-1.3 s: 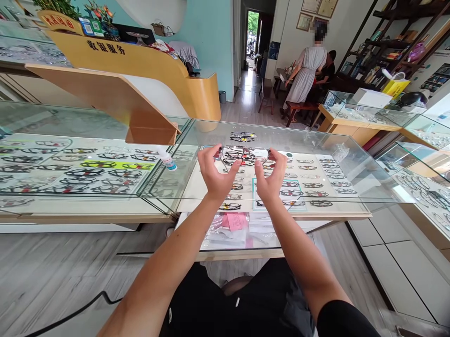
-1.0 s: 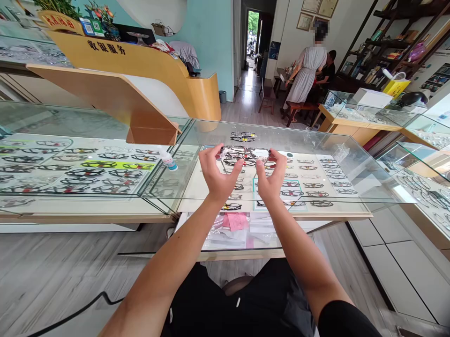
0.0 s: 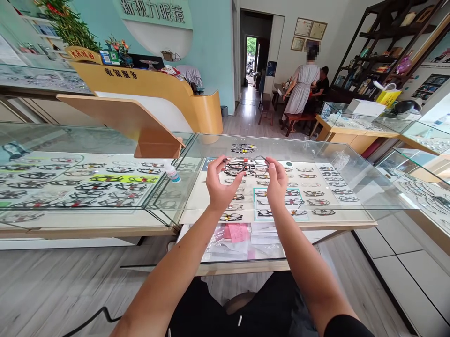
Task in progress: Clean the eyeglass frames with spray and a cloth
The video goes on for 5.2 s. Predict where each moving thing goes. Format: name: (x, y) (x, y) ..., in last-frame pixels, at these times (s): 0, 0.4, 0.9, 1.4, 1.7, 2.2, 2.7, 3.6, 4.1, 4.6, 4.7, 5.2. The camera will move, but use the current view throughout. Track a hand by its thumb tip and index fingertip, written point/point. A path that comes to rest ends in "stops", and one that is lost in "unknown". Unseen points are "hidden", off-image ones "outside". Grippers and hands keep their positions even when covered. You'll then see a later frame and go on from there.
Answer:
thin-rimmed eyeglasses: (247, 164) (247, 166) (246, 166) (245, 169) (243, 167) (247, 169) (250, 178) (247, 167) (249, 144) stops
left hand: (243, 173)/(225, 157) (244, 174)/(224, 158) (244, 175)/(226, 159) (244, 175)/(223, 161) (243, 172)/(222, 157) (243, 171)/(231, 158) (245, 181)/(240, 160) (251, 176)/(249, 178) (241, 151)/(239, 152) (241, 152)/(241, 152) (242, 153)/(241, 153) (241, 157)/(240, 156)
right hand: (272, 164)/(267, 159) (272, 164)/(266, 162) (271, 163)/(262, 165) (262, 163)/(256, 172) (264, 163)/(258, 172) (268, 164)/(263, 165) (255, 177)/(255, 178) (249, 177)/(250, 175) (243, 182)/(252, 192) (237, 183)/(247, 195) stops

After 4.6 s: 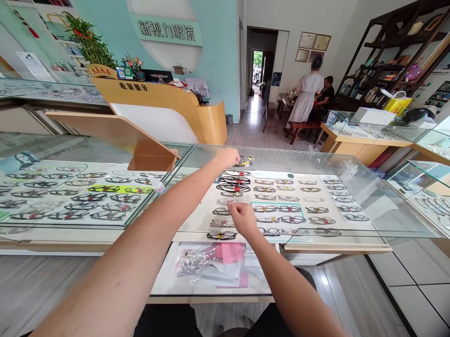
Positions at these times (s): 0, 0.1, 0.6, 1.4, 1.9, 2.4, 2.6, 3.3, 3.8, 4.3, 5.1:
black-rimmed eyeglasses: (244, 160) (244, 160) (244, 160) (243, 160) (242, 168) (242, 189) (243, 189) (243, 189) (243, 189) (243, 191) (247, 192)
left hand: (238, 165)/(238, 165) (238, 166)/(238, 166) (238, 170)/(238, 168) (244, 161)/(240, 160) (239, 169)/(238, 171) (238, 196)/(235, 196) (239, 197)/(238, 195) (238, 195)/(238, 194) (240, 198)/(237, 199) stops
right hand: (229, 202)/(240, 215) (228, 202)/(239, 215) (227, 202)/(239, 214) (227, 200)/(238, 214) (237, 195)/(247, 211) (242, 196)/(242, 198) (241, 196)/(242, 198) (242, 195)/(243, 198) (259, 190)/(258, 187) (253, 192)/(258, 188) (253, 197)/(258, 184)

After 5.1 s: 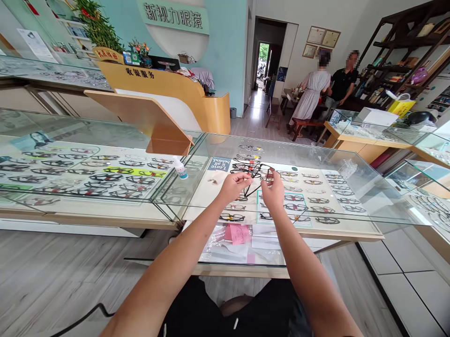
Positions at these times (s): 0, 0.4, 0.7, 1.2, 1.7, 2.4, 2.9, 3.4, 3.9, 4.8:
black-rimmed eyeglasses: (256, 179) (246, 165) (251, 167) (260, 171) (264, 173) (264, 173) (256, 174) (252, 178) (252, 180) (260, 175)
small white spray bottle: (181, 168) (181, 168) (181, 168) (181, 168) (181, 168) (203, 171) (225, 173) (234, 179) (236, 179) (218, 166)
left hand: (255, 181)/(251, 182) (240, 166)/(239, 168) (245, 170)/(244, 170) (254, 178)/(253, 178) (211, 162)/(204, 156) unknown
right hand: (264, 180)/(269, 170) (267, 180)/(267, 173) (265, 178)/(268, 170) (249, 184)/(250, 176) (253, 183)/(252, 177) (255, 183)/(252, 179) (249, 185)/(247, 183) (248, 185)/(243, 188) (249, 184)/(242, 188) (260, 177)/(253, 181)

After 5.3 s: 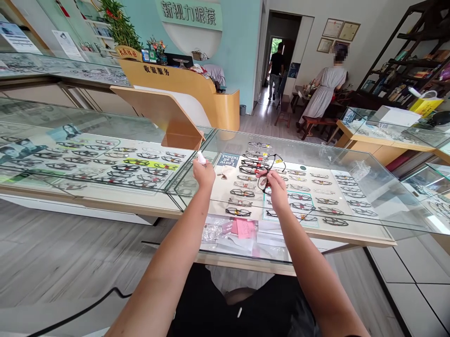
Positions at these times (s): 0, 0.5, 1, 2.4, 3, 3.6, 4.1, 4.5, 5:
black-rimmed eyeglasses: (268, 172) (268, 173) (269, 172) (257, 177) (257, 177) (257, 179) (253, 184) (254, 183) (259, 181)
beige cleaning cloth: (226, 174) (226, 174) (233, 172) (250, 166) (252, 167) (253, 168) (250, 165) (252, 167) (254, 166)
left hand: (207, 163)/(204, 159) (209, 161)/(199, 157) (235, 173)/(232, 166) (248, 162)/(256, 166) (254, 166)/(254, 171) (255, 173)/(255, 172) (253, 164)/(254, 173) (258, 169)/(256, 173) (259, 172)/(258, 172)
right hand: (267, 174)/(260, 176) (268, 174)/(260, 176) (268, 174)/(260, 176) (256, 179)/(251, 186) (256, 179)/(251, 187) (254, 181)/(250, 189) (250, 184)/(248, 195) (252, 182)/(248, 192) (258, 178)/(252, 187)

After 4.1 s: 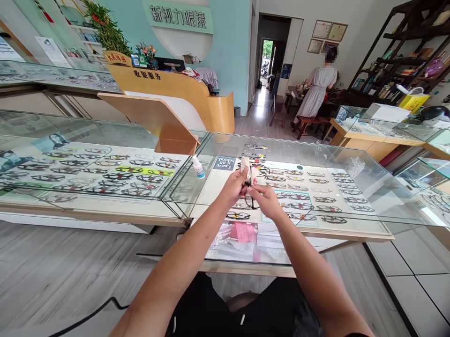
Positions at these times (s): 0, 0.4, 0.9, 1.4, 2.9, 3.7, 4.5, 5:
black-rimmed eyeglasses: (250, 187) (251, 186) (257, 184) (252, 188) (250, 185) (266, 173) (263, 173) (262, 173)
beige cleaning cloth: (247, 168) (249, 170) (251, 169) (244, 167) (247, 175) (258, 180) (253, 178) (250, 176)
left hand: (249, 167)/(251, 176) (255, 172)/(253, 175) (256, 175)/(255, 175) (252, 167)/(251, 177) (244, 162)/(249, 176) (261, 177)/(268, 175) (259, 174)/(263, 176) (257, 172)/(260, 179)
right hand: (247, 188)/(246, 198) (249, 185)/(245, 196) (256, 181)/(249, 190) (249, 185)/(244, 195) (249, 185)/(244, 195) (268, 174)/(260, 175) (263, 175)/(261, 186) (263, 175)/(255, 185)

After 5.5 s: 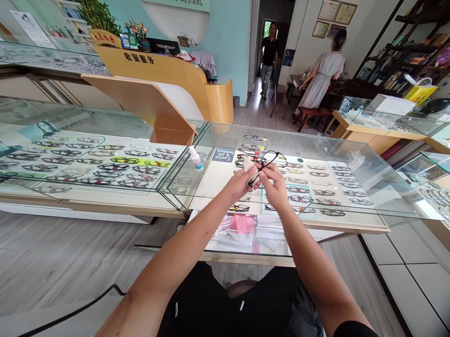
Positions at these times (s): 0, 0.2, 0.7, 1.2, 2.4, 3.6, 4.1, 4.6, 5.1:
black-rimmed eyeglasses: (262, 168) (262, 167) (267, 164) (263, 167) (264, 167) (266, 166) (268, 168) (270, 170) (266, 174)
beige cleaning cloth: (250, 168) (250, 168) (256, 173) (250, 167) (254, 170) (257, 172) (251, 168) (222, 159) hidden
left hand: (259, 165)/(261, 168) (259, 169)/(260, 168) (264, 181)/(267, 170) (259, 167)/(262, 170) (263, 174)/(264, 170) (266, 180)/(267, 171) (253, 164)/(255, 171) (227, 158)/(226, 158) (242, 172)/(243, 150)
right hand: (259, 171)/(251, 169) (259, 172)/(252, 176) (267, 167)/(263, 170) (264, 169)/(260, 178) (263, 168)/(259, 176) (266, 168)/(260, 172) unknown

